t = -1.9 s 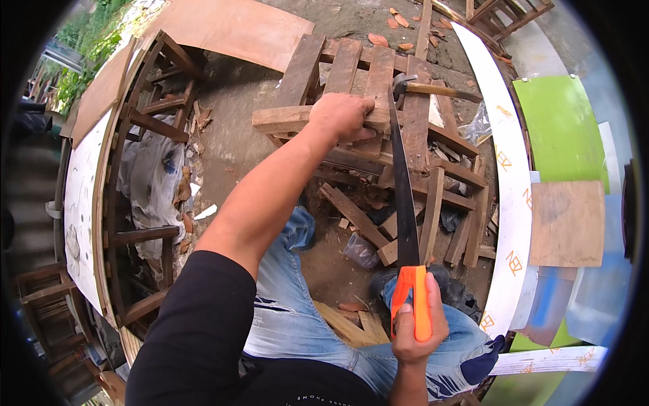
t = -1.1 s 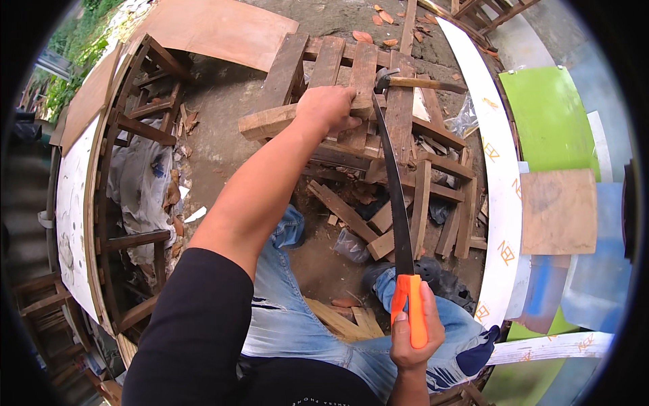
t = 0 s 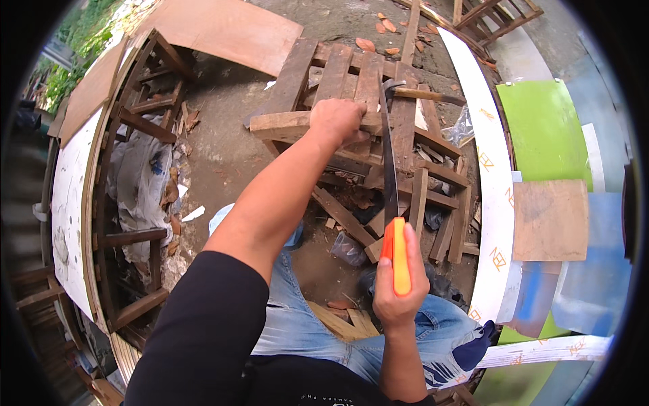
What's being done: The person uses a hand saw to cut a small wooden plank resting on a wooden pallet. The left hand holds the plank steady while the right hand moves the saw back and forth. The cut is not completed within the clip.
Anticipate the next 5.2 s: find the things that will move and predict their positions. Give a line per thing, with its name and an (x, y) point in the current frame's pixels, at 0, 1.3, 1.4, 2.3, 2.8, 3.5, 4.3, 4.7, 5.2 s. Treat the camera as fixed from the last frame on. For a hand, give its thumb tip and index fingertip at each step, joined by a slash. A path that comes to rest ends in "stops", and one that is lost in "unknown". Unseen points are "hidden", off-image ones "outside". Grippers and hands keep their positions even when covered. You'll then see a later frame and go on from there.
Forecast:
hand saw with orange handle: (391, 190) (402, 221) (401, 191) (433, 154) (436, 242) (410, 225) (412, 226) (410, 222) (405, 217)
left hand: (365, 139)/(355, 122) (363, 136)/(352, 119) (364, 138)/(353, 121) (366, 140)/(359, 121) (365, 142)/(354, 106) (364, 138)/(353, 104) (343, 135)/(350, 100) (354, 124)/(350, 106) (367, 117)/(349, 106)
right hand: (387, 263)/(410, 227) (403, 292)/(420, 259) (409, 256)/(426, 219) (440, 224)/(458, 182) (434, 329)/(449, 296) (414, 303)/(431, 271) (417, 302)/(432, 273) (415, 302)/(432, 272) (409, 296)/(426, 266)

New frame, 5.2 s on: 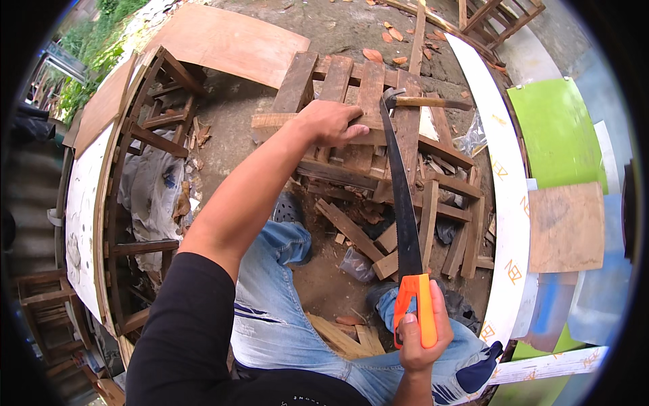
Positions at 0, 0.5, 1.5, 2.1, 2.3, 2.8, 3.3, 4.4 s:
hand saw with orange handle: (407, 233) (405, 229) (392, 231) (391, 231) (391, 233) (391, 232) (398, 232) (395, 223)
left hand: (367, 130)/(350, 120) (362, 117)/(351, 111) (369, 123)/(353, 119) stops
right hand: (408, 318)/(428, 286) (405, 309)/(426, 277) (390, 305)/(411, 276) (392, 302)/(410, 274) (390, 300)/(408, 274) (392, 298)/(409, 270) (403, 306)/(420, 275) (394, 291)/(414, 260)

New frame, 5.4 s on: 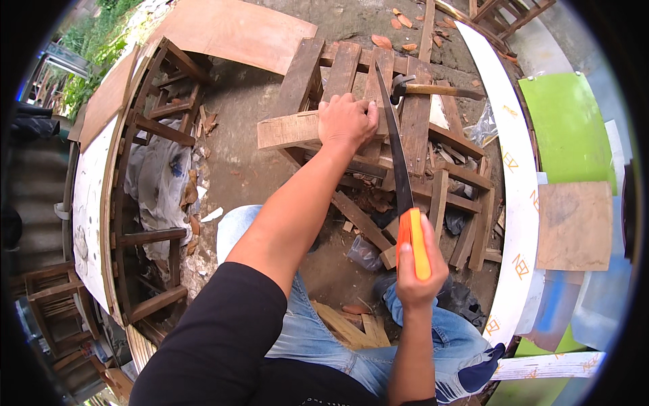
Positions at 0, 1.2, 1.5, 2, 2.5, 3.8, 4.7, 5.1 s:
hand saw with orange handle: (402, 179) (403, 166) (404, 215) (405, 217) (409, 224) (398, 200) (403, 202) (411, 226)
small wooden plank: (317, 127) (318, 125) (318, 124) (319, 126) (319, 124) (319, 144) stops
left hand: (373, 104)/(364, 109) (373, 102)/(365, 108) (374, 103)/(367, 108) (375, 103)/(367, 110) (373, 98)/(364, 105) (371, 120)/(362, 123) stops
right hand: (408, 244)/(426, 215) (409, 230)/(423, 202) (403, 283)/(420, 256) (401, 285)/(418, 258) (407, 293)/(424, 269) (397, 268)/(419, 240) (406, 272)/(426, 244) (415, 296)/(434, 267)

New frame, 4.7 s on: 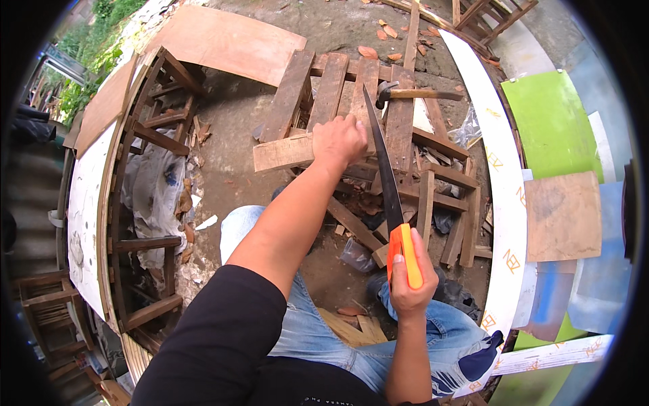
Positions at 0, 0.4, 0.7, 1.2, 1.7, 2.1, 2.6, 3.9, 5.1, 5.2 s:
hand saw with orange handle: (391, 196) (400, 218) (388, 171) (384, 151) (391, 198) (400, 223) (392, 187) (392, 187) (387, 152) (394, 190)
right hand: (399, 262)/(415, 234) (409, 284)/(424, 255) (397, 233)/(409, 204) (394, 213)/(406, 184) (399, 263)/(414, 234) (407, 293)/(421, 266) (402, 255)/(415, 229) (401, 249)/(414, 219) (400, 205)/(410, 177) (404, 257)/(417, 228)

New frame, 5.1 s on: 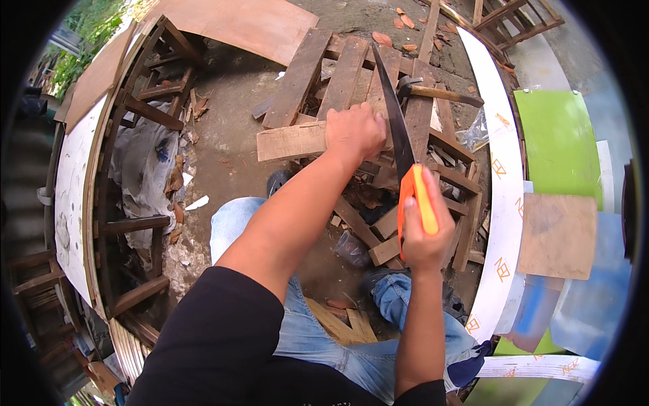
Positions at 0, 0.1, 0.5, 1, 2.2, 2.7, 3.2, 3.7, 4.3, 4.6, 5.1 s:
hand saw with orange handle: (404, 154) (406, 195) (405, 176) (409, 229) (411, 238) (409, 191) (403, 146) (409, 198) (411, 230) (408, 163) (404, 165)
right hand: (411, 213)/(425, 184) (408, 267)/(425, 238) (411, 240)/(425, 213) (407, 298)/(425, 269) (411, 310)/(430, 283) (415, 262)/(431, 233) (412, 197)/(424, 168) (415, 260)/(431, 232) (412, 299)/(427, 273) (415, 225)/(427, 200) (411, 231)/(427, 201)

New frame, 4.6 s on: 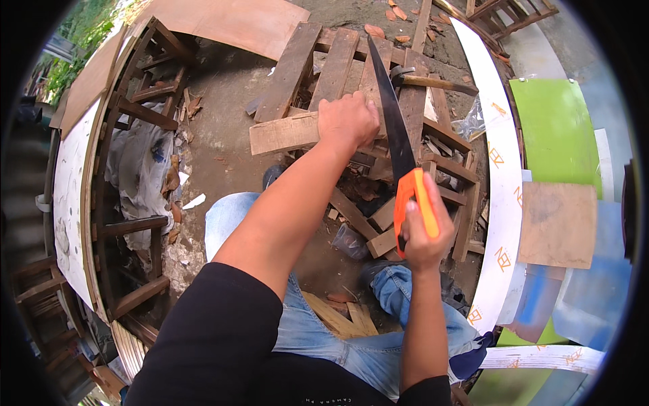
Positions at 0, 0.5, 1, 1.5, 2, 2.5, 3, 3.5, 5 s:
hand saw with orange handle: (402, 152) (398, 154) (407, 229) (405, 217) (411, 167) (431, 204) (451, 216) (447, 218) (410, 217)
small wooden plank: (314, 130) (314, 131) (313, 130) (312, 129) (315, 125) (318, 131) (327, 98) (326, 115) (319, 132)
left hand: (371, 103)/(357, 107) (371, 104)/(358, 108) (372, 104)/(357, 107) (371, 104)/(356, 108) (372, 98)/(356, 100) (370, 114)/(359, 111) (376, 107)/(372, 94) (372, 108)/(365, 103) (375, 148)/(380, 119)
right hand: (411, 215)/(423, 189) (407, 221)/(422, 190) (408, 302)/(426, 275) (408, 288)/(427, 260) (420, 226)/(433, 197) (419, 284)/(440, 258) (440, 293)/(457, 269) (436, 297)/(451, 272) (405, 303)/(424, 276)

